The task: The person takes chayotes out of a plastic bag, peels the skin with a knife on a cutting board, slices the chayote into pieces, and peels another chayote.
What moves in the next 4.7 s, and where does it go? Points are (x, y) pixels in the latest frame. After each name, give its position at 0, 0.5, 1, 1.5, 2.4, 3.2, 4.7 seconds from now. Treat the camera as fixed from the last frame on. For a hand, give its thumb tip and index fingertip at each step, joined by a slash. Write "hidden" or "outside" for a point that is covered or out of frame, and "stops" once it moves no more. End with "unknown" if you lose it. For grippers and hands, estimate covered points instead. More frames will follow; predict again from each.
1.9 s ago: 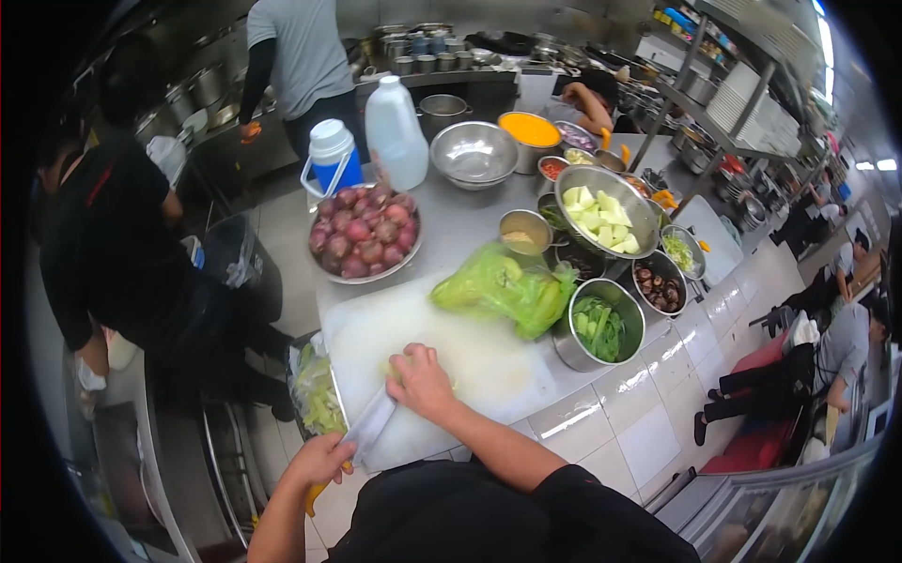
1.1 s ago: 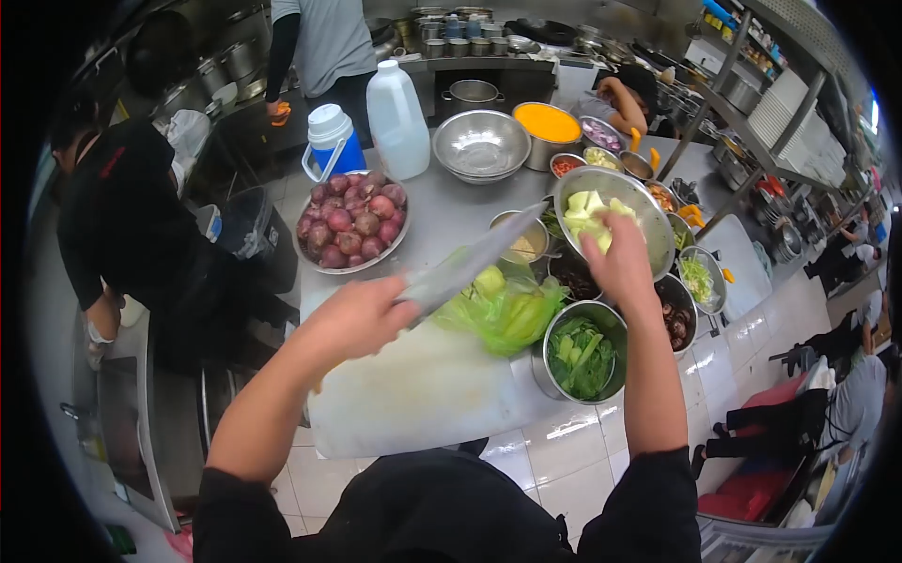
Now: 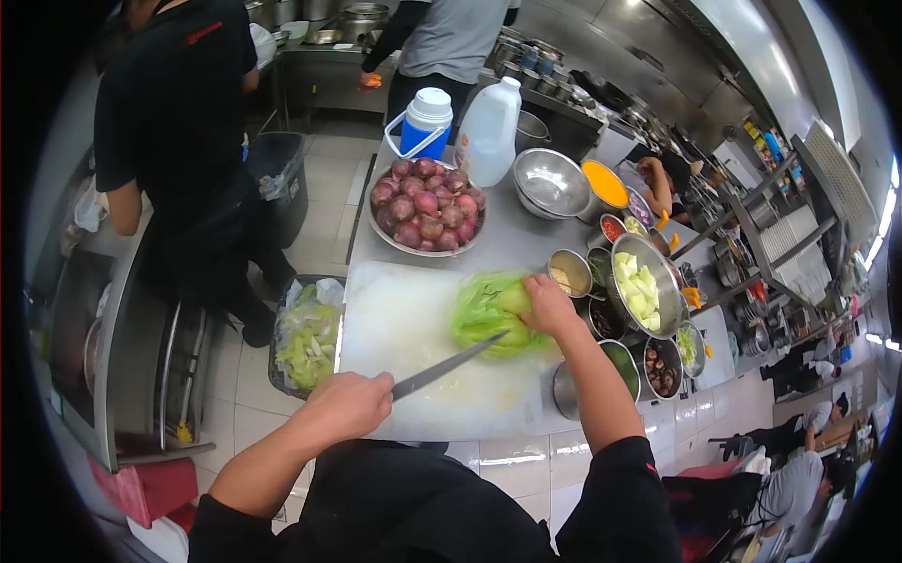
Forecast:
chef's knife with yellow handle: (430, 374) (429, 349) (451, 342) (429, 359) (314, 366) (340, 361) (379, 368)
green plastic bag of chayotes: (498, 314) (510, 317) (530, 327) (530, 331) (520, 352) stops
green chayote: hidden (518, 330) (518, 330) (497, 339) (329, 354) (306, 349) (327, 311)
left hand: (385, 398)/(374, 395) (395, 375)/(389, 376) (413, 368)/(409, 369) (391, 381)/(387, 382) (297, 410)/(291, 407) (316, 397)/(315, 395) (334, 408)/(355, 372)
right hand: (523, 318)/(527, 283) (534, 325)/(537, 296) (545, 330)/(554, 307) (496, 370)/(522, 343) (389, 376)/(380, 340) (368, 372)/(373, 343) (400, 373)/(408, 347)

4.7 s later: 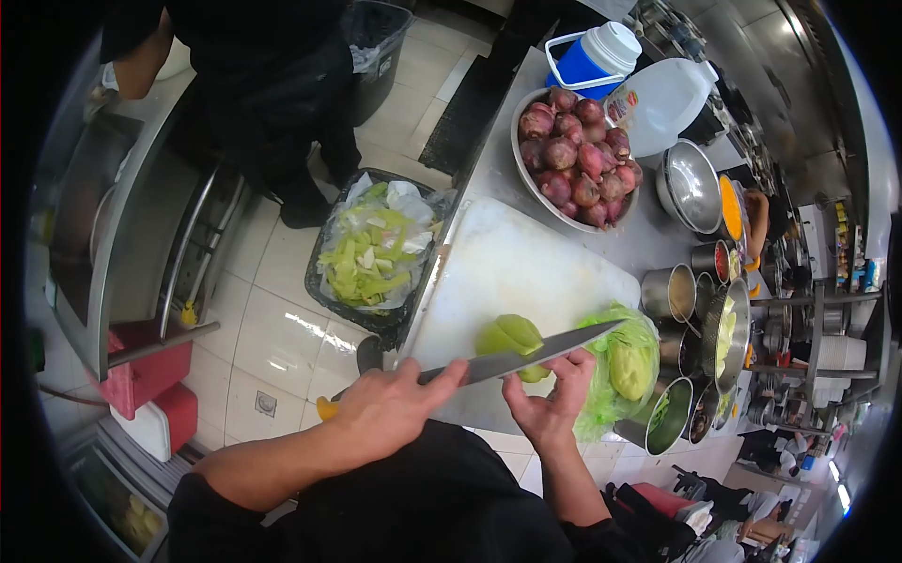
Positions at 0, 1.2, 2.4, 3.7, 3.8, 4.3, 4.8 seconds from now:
chef's knife with yellow handle: (493, 366) (479, 354) (531, 364) (487, 331) (488, 330) (460, 349) (526, 377)
left hand: (417, 400)/(459, 363) (409, 401)/(432, 366) (449, 401)/(490, 360) (430, 363)/(446, 349) (439, 358)/(449, 349) (414, 387)/(418, 375) (444, 412)/(475, 377)
right hand: (512, 373)/(542, 357) (512, 377)/(547, 351) (528, 372)/(549, 353) (530, 377)/(555, 359) (530, 381)/(554, 363) (542, 380)/(559, 361) (528, 384)/(543, 371)

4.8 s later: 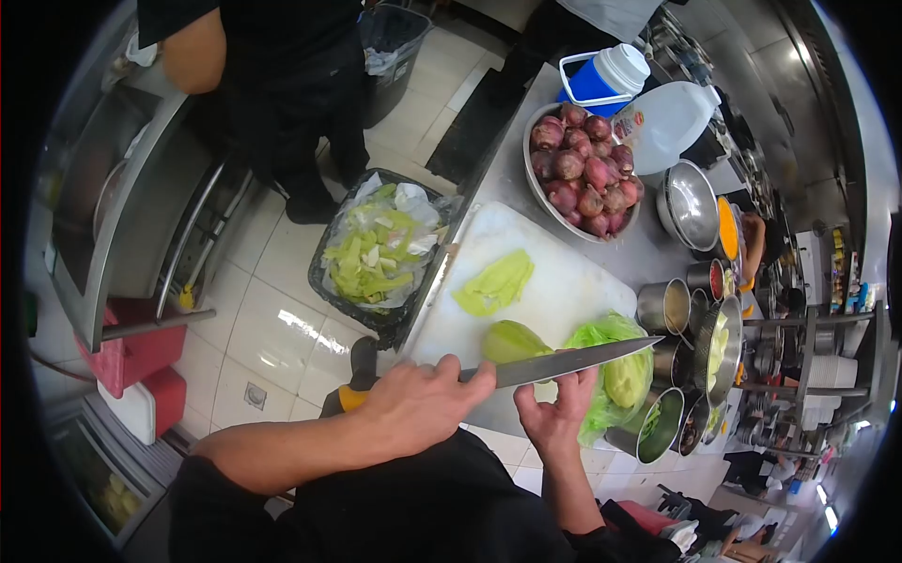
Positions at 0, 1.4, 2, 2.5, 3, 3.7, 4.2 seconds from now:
chef's knife with yellow handle: (528, 370) (473, 332) (548, 363) (460, 352) (467, 344) (472, 342) (535, 372)
left hand: (447, 401)/(479, 367) (422, 370)/(425, 356) (464, 391)/(493, 358) (390, 391)/(407, 363) (407, 378)/(412, 368) (417, 380)/(419, 368) (450, 405)/(475, 372)
right hand: (529, 379)/(544, 366) (530, 375)/(550, 360) (528, 367)/(554, 348) (528, 362)/(553, 351) (527, 364)/(553, 354) (531, 368)/(560, 356) (512, 378)/(537, 359)

